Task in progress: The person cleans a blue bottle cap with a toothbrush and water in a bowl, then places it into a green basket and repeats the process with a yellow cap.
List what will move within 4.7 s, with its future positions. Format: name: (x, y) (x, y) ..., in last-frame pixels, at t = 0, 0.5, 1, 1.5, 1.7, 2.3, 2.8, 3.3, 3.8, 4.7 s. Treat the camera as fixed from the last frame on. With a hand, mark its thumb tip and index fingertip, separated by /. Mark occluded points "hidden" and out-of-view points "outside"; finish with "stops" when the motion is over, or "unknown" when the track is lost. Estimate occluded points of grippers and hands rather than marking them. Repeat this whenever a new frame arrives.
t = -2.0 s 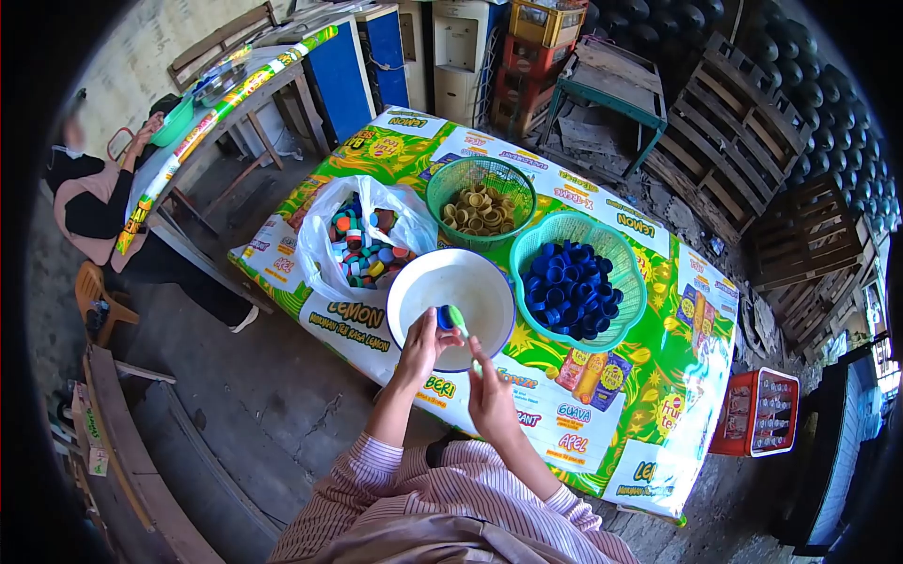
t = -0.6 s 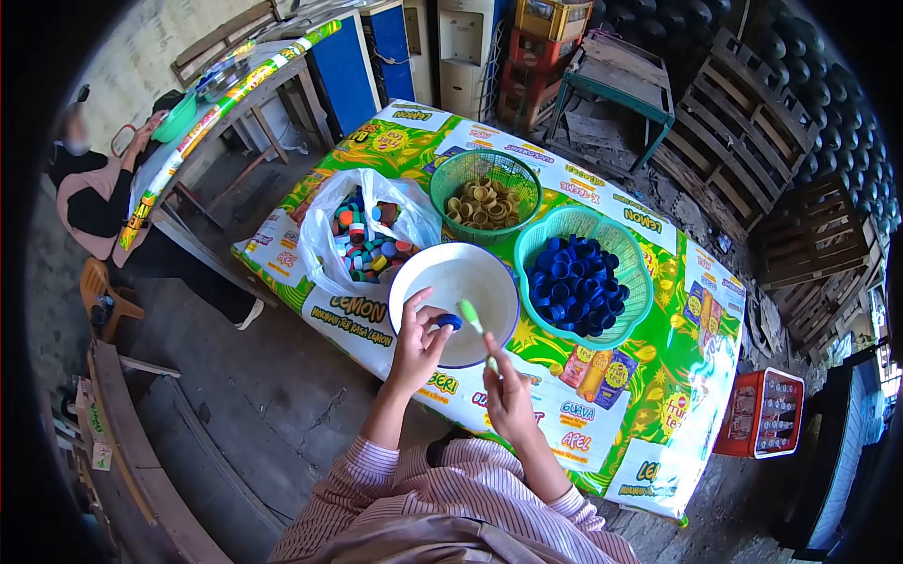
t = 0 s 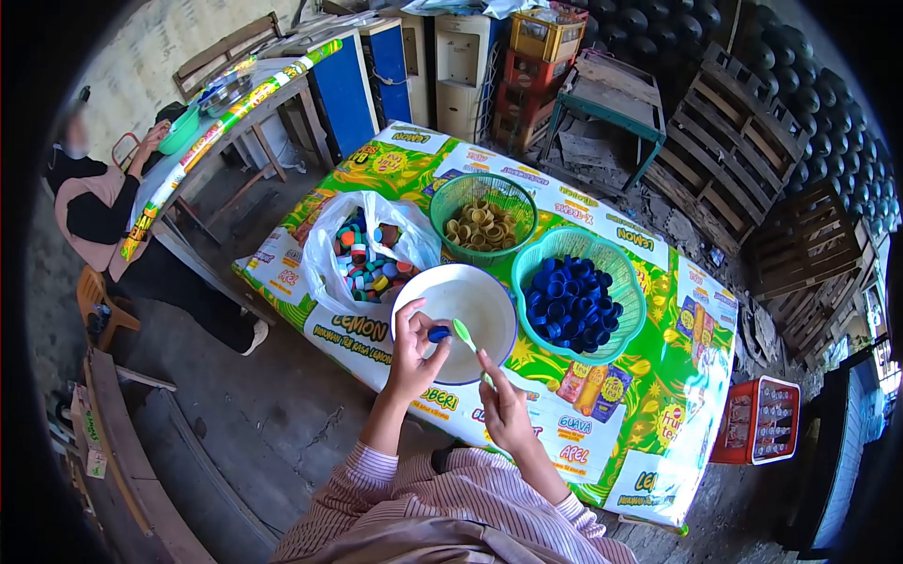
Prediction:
green and white toothbrush: (478, 357) (501, 347) (499, 351) (497, 354) (492, 352) (494, 360) (492, 361) (490, 361) (493, 360) (501, 362)
blue bottle cap: (439, 333) (455, 331) (457, 337) (458, 340) (459, 343) (453, 341) (453, 342) (452, 342) (454, 338) (458, 347)
left hand: (448, 339)/(427, 301) (459, 342)/(458, 331) (458, 348)/(458, 340) (457, 347)/(457, 340) (458, 351)/(458, 344) (455, 350)/(455, 342) (457, 352)/(458, 342) (456, 353)/(457, 342) (455, 348)/(454, 338) (458, 359)/(459, 349)
right hand: (485, 386)/(485, 351) (498, 382)/(501, 347) (504, 381)/(505, 346) (502, 385)/(500, 351) (500, 383)/(497, 350) (499, 388)/(497, 353) (500, 384)/(500, 352) (497, 391)/(494, 358) (499, 388)/(498, 355) (506, 391)/(505, 357)

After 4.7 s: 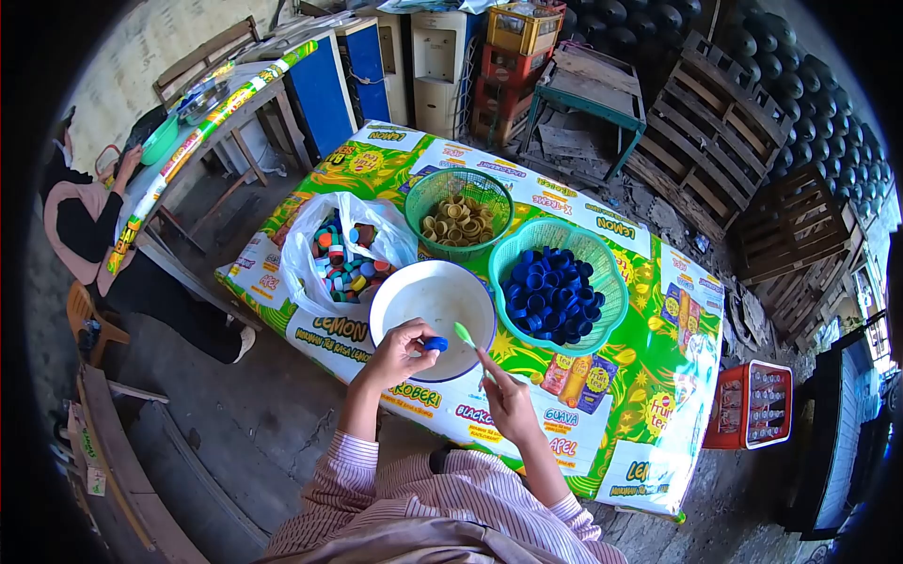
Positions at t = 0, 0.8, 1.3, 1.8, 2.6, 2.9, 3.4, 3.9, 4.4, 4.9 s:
green and white toothbrush: (480, 357) (466, 359) (468, 363) (465, 370) (467, 365) (471, 358) (474, 354) (474, 351) (457, 360) (456, 366)
right hand: (487, 386)/(483, 352) (473, 389)/(468, 355) (476, 387)/(476, 352) (475, 396)/(469, 363) (472, 394)/(470, 361) (480, 383)/(479, 351) (480, 383)/(479, 348) (480, 382)/(480, 347) (464, 390)/(457, 355) (466, 393)/(461, 358)

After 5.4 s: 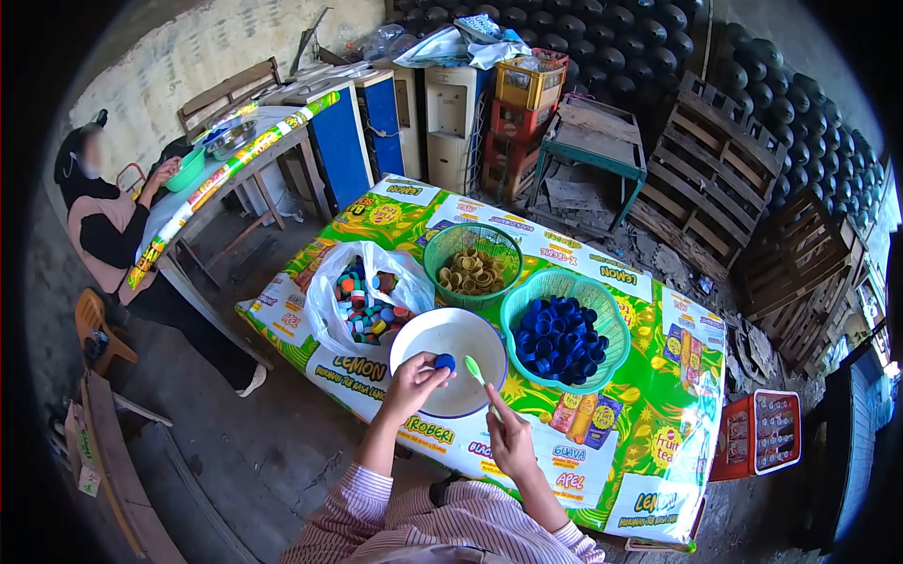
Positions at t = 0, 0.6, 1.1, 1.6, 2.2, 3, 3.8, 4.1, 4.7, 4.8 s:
green and white toothbrush: (485, 389) (477, 385) (464, 397) (515, 389) (537, 401) (422, 359) (385, 355) (409, 362) (437, 384) (454, 385)
blue bottle cap: (444, 364) (451, 369) (445, 363) (461, 356) hidden hidden hidden hidden hidden hidden
left hand: (445, 372)/(446, 368) (437, 371)/(448, 368) (428, 368)/(443, 364) (447, 358)/(456, 360) (483, 352)/(484, 333) (343, 292)/(343, 276) (357, 273)/(359, 269) (357, 279)/(357, 273) (351, 321)/(365, 316) (366, 327)/(376, 324)
right hand: (491, 418)/(492, 385) (477, 416)/(474, 384) (473, 422)/(467, 392) (515, 420)/(521, 389) (530, 425)/(540, 398) (422, 384)/(426, 357) (388, 378)/(389, 354) (410, 386)/(413, 362) (435, 410)/(440, 389) (446, 411)/(453, 390)

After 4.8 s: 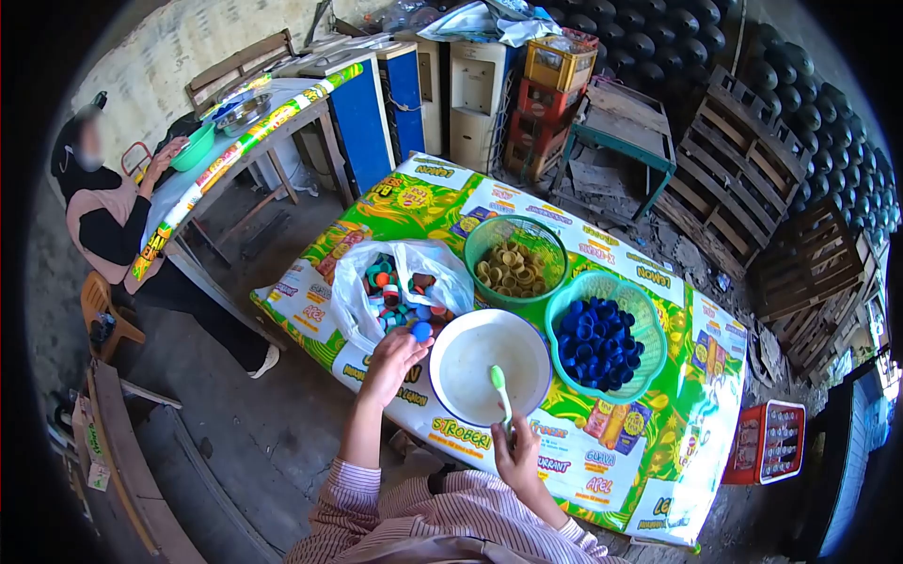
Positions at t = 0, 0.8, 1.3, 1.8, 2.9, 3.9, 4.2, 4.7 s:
green and white toothbrush: (505, 400) (579, 422) (573, 417) (525, 406) (522, 399) (533, 397) stops
blue bottle cap: (420, 331) (487, 380) (488, 377) (501, 376) (505, 374) (496, 376) (496, 379) (503, 381)
left hand: (410, 336)/(420, 332) (480, 390)/(479, 387) (483, 386)/(480, 380) (490, 376)/(496, 378) (494, 378)/(500, 377) (493, 381)/(497, 368) (493, 382)/(498, 367) (498, 384)/(504, 367)
right hand: (496, 427)/(503, 406) (561, 446)/(570, 427) (555, 442)/(565, 422) (529, 430)/(531, 399) (525, 425)/(530, 395) (536, 422)/(544, 391) stops

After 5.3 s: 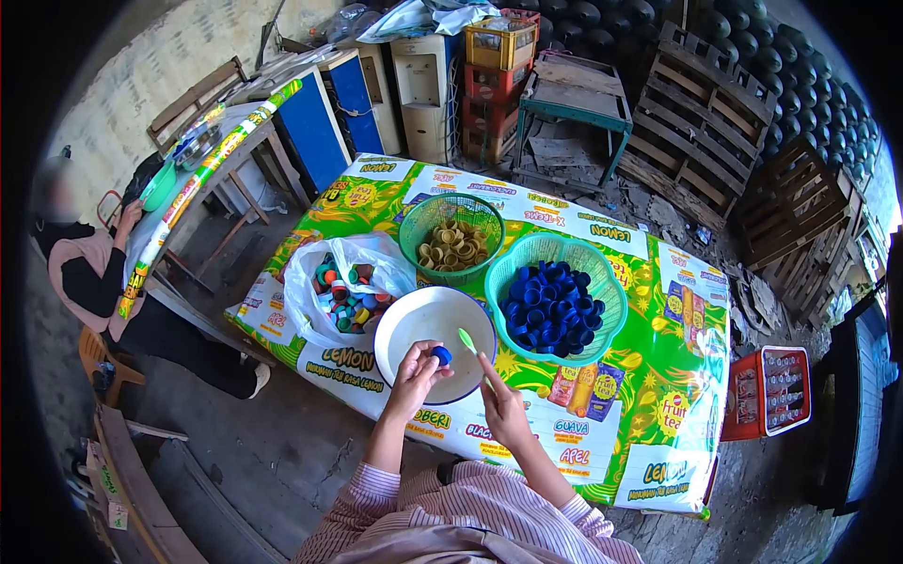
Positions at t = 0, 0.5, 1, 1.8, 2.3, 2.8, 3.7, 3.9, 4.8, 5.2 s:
green and white toothbrush: (480, 361) (469, 367) (461, 371) (474, 365) (466, 371) (472, 367) (472, 368) (477, 364) (463, 378) (455, 374)
left hand: (435, 359)/(440, 345) (428, 353)/(434, 342) (430, 355)/(435, 342) (438, 362)/(424, 337) (440, 364)/(423, 338) (440, 365)/(419, 332) (438, 364)/(415, 328) (440, 368)/(416, 328) (428, 371)/(403, 329) (427, 367)/(401, 321)
right hand: (485, 389)/(484, 354) (476, 395)/(474, 360) (468, 398)/(464, 364) (479, 391)/(478, 357) (472, 398)/(470, 362) (479, 393)/(475, 359) (482, 392)/(478, 358) (484, 394)/(480, 360) (474, 402)/(470, 368) (461, 400)/(457, 368)

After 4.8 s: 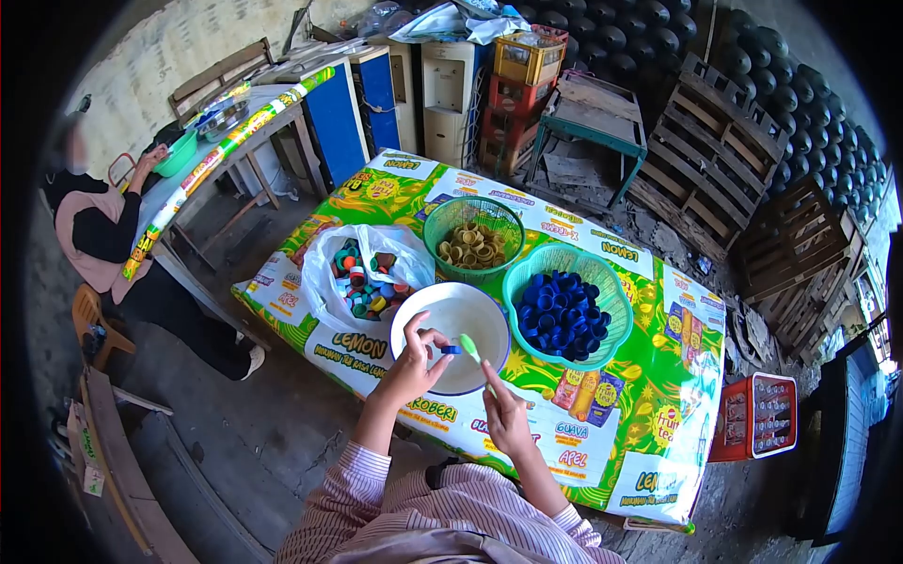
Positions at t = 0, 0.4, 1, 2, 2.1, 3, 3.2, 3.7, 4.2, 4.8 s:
green and white toothbrush: (483, 368) (475, 364) (477, 349) (479, 343) (466, 348) (474, 345) (472, 345) (476, 342) (461, 338) (470, 358)
blue bottle cap: (450, 350) (445, 347) (446, 334) (442, 328) (439, 327) (436, 324) (439, 322) (439, 321) (439, 320) (452, 335)
left hand: (447, 360)/(429, 316) (447, 356)/(428, 308) (444, 342)/(426, 296) (439, 339)/(426, 293) (438, 339)/(426, 292) (441, 338)/(415, 280) (440, 335)/(409, 276) (439, 335)/(413, 280) (440, 336)/(420, 292) (451, 343)/(455, 325)
right hand: (490, 393)/(491, 359) (478, 390)/(478, 358) (479, 378)/(482, 343) (483, 369)/(483, 336) (476, 371)/(474, 337) (474, 373)/(480, 339) (473, 375)/(479, 338) (479, 375)/(483, 335) (464, 373)/(467, 335) (476, 393)/(472, 361)

